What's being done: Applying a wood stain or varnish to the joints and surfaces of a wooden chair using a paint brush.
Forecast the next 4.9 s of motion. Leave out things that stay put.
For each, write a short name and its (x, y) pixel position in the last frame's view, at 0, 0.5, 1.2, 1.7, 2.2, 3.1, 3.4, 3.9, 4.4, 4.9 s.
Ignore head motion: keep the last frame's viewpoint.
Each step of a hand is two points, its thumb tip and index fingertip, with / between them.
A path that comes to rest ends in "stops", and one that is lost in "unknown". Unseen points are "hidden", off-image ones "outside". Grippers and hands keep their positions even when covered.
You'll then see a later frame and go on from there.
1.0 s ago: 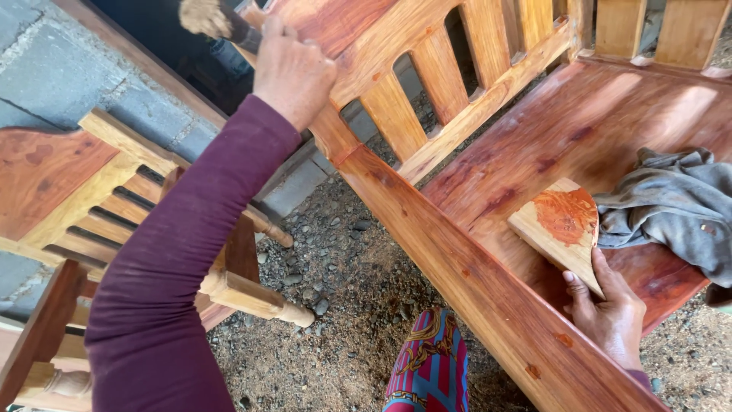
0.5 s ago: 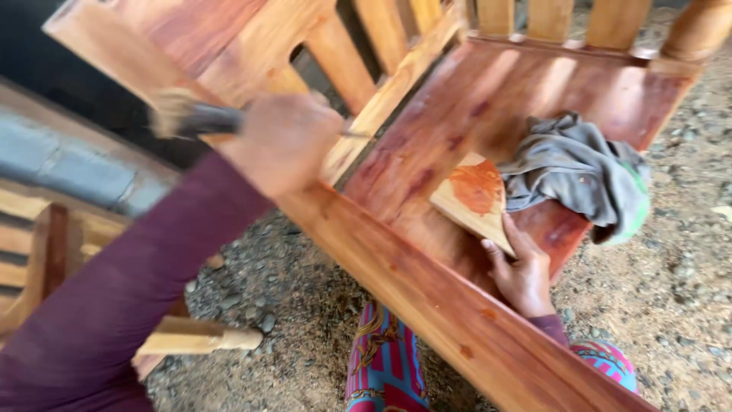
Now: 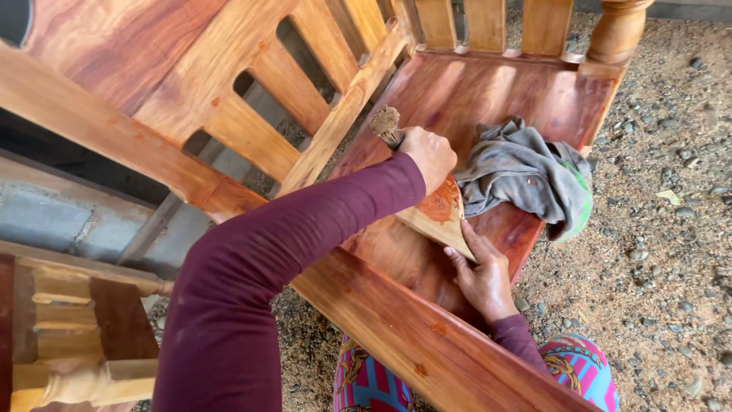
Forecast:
metal applicator tool with dark handle and frayed end: (403, 143) (419, 135) (343, 166) (322, 172) (301, 186) (338, 151) (336, 146) (280, 189) (118, 256) (95, 220)
wooden paddle palette with orange paste: (438, 211) (438, 215) (433, 208) (435, 207) (430, 207) (435, 181) (431, 177) (426, 194) (434, 207) (438, 209)
left hand: (433, 164)/(434, 163) (452, 160)/(451, 159) (375, 172)/(379, 166) (341, 169)/(355, 160) (324, 178)/(336, 175) (354, 153)/(378, 142) (348, 151)/(373, 136) (266, 203)/(285, 169) (136, 256)/(136, 215) (117, 224)/(111, 180)
right hand: (447, 250)/(463, 217) (447, 251)/(462, 217) (452, 247)/(466, 218) (457, 244)/(471, 216) (446, 244)/(464, 217) (479, 230)/(479, 199) (484, 231)/(482, 193) (471, 240)/(468, 209) (475, 246)/(473, 218) (475, 248)/(473, 221)

